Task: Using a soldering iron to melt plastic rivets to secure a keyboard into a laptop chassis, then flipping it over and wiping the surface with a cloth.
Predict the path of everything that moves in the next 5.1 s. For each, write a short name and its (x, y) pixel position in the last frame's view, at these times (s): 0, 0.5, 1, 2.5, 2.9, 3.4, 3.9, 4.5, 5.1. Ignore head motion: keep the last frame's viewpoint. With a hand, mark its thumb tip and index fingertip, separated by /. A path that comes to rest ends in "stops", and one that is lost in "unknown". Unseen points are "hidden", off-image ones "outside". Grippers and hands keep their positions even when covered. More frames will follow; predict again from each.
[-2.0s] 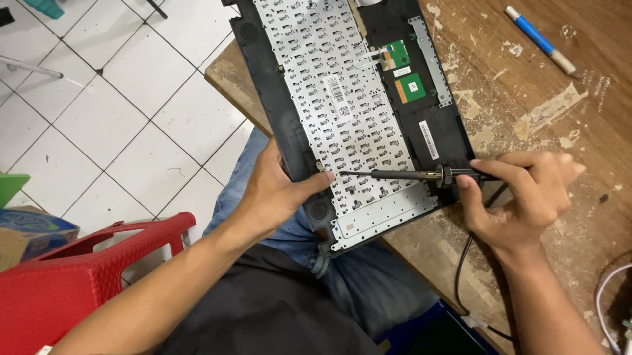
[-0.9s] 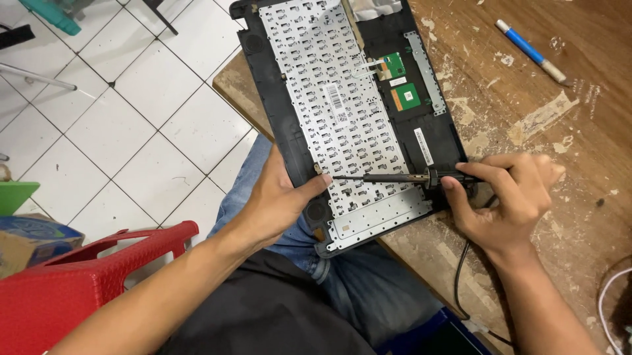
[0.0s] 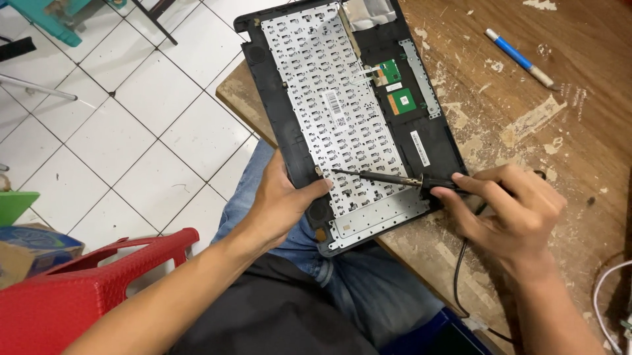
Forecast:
black soldering iron: (425, 182) (429, 216) (410, 229) (392, 248) (399, 246) (397, 242) stops
left hand: (329, 180)/(313, 150) (332, 176)/(315, 142) (332, 176)/(316, 143) (331, 175)/(316, 139) (332, 176)/(313, 137) (332, 176)/(315, 140) stops
right hand: (432, 189)/(458, 186) (445, 225)/(457, 222) (429, 237)/(439, 239) (402, 264)/(412, 271) (410, 261)/(425, 268) (408, 256)/(426, 255) (416, 259)/(430, 255) (434, 253)/(425, 262) (434, 250)/(425, 261)

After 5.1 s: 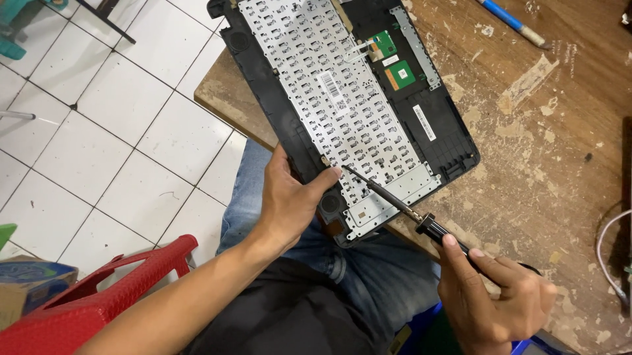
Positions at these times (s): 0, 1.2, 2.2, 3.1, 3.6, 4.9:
laptop top case with keyboard: (345, 99) (345, 102) (357, 101) (427, 55) (400, 100) (382, 129)
black soldering iron: (426, 224) (462, 232) (587, 183) stops
left hand: (340, 166)/(318, 133) (344, 163)/(324, 158) (355, 163)/(335, 147) outside outside/(263, 39) (281, 69)/(279, 58)
right hand: (456, 229)/(449, 243) (484, 238)/(486, 251) (435, 236)/(451, 217) (544, 197)/(541, 204) (525, 156)/(544, 139) unknown

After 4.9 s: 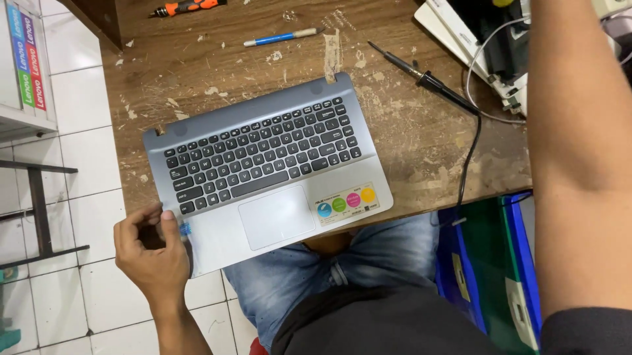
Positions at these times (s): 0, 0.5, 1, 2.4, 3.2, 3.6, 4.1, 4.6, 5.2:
laptop top case with keyboard: (269, 176) (275, 171) (257, 180) (258, 174) (262, 177) (264, 175) stops
yellow and grey cloth: hidden hidden (344, 156) (199, 187) (214, 178) (311, 173) (221, 190) (182, 221) (182, 197)
left hand: (165, 212)/(157, 208) (165, 208)/(158, 210) (209, 224)/(164, 193) (207, 223)/(152, 189) (208, 220)/(162, 191) (208, 219)/(163, 191) (204, 220)/(156, 192) (178, 224)/(154, 194) (177, 224)/(164, 199)

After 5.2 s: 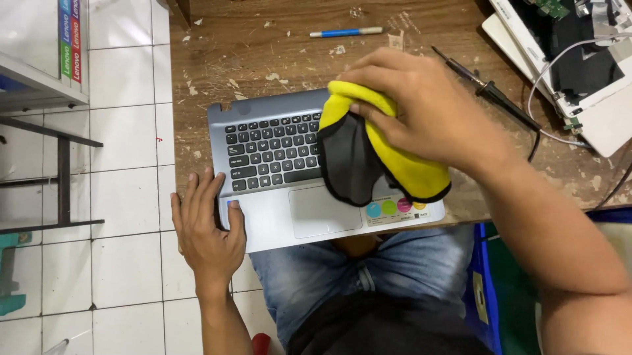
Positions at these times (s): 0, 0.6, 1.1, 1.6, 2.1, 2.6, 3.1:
yellow and grey cloth: (375, 148) (378, 147) (349, 148) (281, 185) (393, 184) (437, 205) hidden
left hand: (231, 202)/(223, 175) (230, 200)/(222, 175) (234, 200)/(223, 175) (222, 204)/(208, 170) (225, 205)/(223, 172) (225, 209)/(227, 176) (229, 207)/(230, 178)
right hand: (352, 110)/(337, 82) (375, 159)/(372, 114) (327, 157)/(333, 114) (274, 189)/(248, 172) (391, 185)/(369, 168) (429, 195)/(407, 168) unknown

